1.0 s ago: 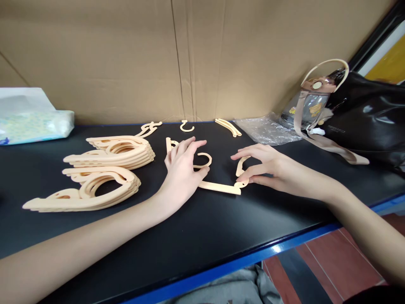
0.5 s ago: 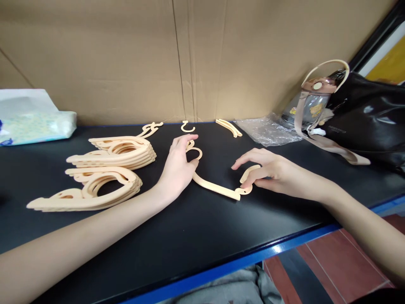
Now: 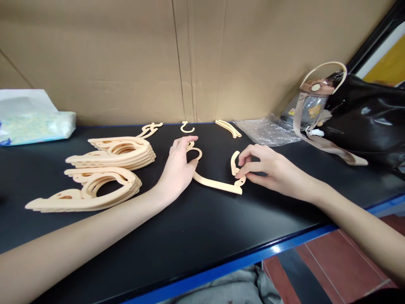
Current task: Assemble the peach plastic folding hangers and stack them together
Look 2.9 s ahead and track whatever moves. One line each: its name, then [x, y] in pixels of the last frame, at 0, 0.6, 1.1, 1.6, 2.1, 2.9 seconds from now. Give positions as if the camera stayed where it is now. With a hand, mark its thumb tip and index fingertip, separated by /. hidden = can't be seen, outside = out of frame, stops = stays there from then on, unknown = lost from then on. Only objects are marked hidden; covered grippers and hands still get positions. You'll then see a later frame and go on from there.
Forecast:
peach plastic folding hanger: [213, 181] [215, 179] [222, 176] [219, 186] [216, 190] [212, 184]
left hand: [192, 161]/[198, 140] [200, 161]/[200, 142] [201, 167]/[213, 155] [211, 200]/[208, 162] [213, 208]/[213, 167] [203, 195]/[207, 161]
right hand: [245, 173]/[238, 181] [238, 197]/[229, 180] [243, 163]/[230, 161] [210, 165]/[199, 159] [213, 168]/[202, 154] [209, 181]/[196, 162]

